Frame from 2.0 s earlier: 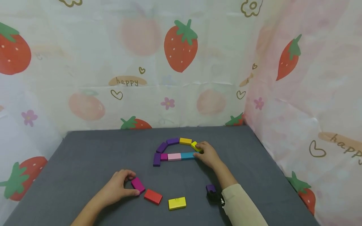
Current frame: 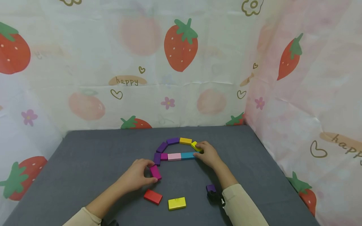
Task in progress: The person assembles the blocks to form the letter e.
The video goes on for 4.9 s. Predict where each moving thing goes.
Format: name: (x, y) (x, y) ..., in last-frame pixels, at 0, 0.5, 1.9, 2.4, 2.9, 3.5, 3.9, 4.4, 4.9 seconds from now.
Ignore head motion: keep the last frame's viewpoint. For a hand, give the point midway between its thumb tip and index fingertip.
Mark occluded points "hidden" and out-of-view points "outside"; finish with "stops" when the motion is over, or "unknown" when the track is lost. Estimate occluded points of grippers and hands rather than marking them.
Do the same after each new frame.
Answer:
left hand: (156, 169) (159, 168) (159, 169) (159, 169) (159, 168) (160, 159) (164, 157) stops

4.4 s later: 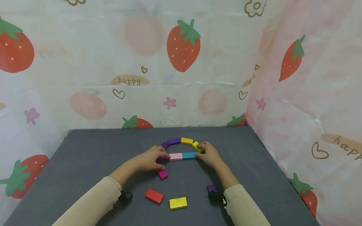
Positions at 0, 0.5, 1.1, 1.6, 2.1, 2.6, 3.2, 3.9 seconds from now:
right hand: (193, 147) (193, 146) (189, 145) (178, 152) (161, 173) (155, 186) (154, 190) (153, 193)

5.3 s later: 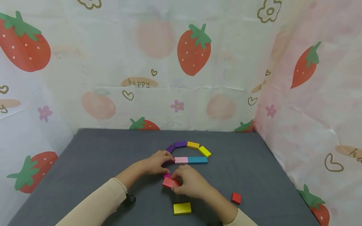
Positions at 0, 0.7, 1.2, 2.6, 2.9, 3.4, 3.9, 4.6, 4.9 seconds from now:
long red block: (171, 183) (177, 183) (178, 185) stops
left hand: (171, 162) (171, 162) (171, 162) (171, 162) (172, 162) (172, 162) (175, 171) (176, 177) (177, 179)
right hand: (170, 181) (177, 180) (178, 182) (177, 182) (175, 180) (180, 174) (185, 174) (186, 182) (185, 186)

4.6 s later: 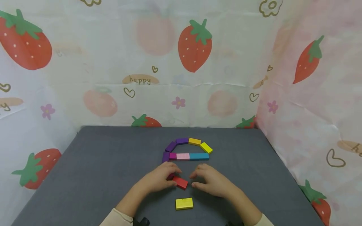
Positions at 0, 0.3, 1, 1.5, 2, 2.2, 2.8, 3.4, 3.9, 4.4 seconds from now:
long yellow block: (184, 203) (184, 203) (184, 203) (184, 203) (184, 204) (184, 204) (184, 204) (190, 190) (195, 184) (197, 183)
right hand: (188, 178) (186, 182) (185, 190) (185, 195) (184, 198) (184, 198) (183, 197) (188, 185) (192, 180) (195, 178)

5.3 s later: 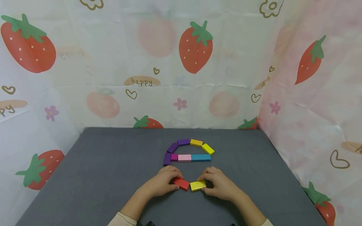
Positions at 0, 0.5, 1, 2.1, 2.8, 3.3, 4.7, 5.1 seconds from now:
left hand: (180, 179) (180, 179) (180, 179) (182, 180) (192, 176) (195, 180) stops
right hand: (196, 180) (196, 181) (196, 181) (195, 181) (203, 174) (214, 173) (215, 188) (214, 185)

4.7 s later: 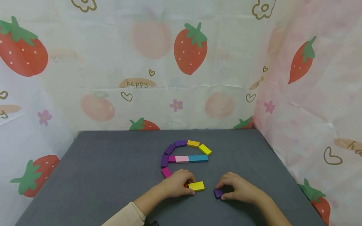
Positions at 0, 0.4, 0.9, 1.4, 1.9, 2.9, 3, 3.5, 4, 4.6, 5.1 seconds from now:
small purple square block: (219, 193) (217, 189) (211, 185) (208, 185) stops
right hand: (213, 188) (211, 185) (207, 181) (203, 180) (202, 180) (208, 176) (211, 175) (224, 177) (230, 184) (232, 188) (230, 188)

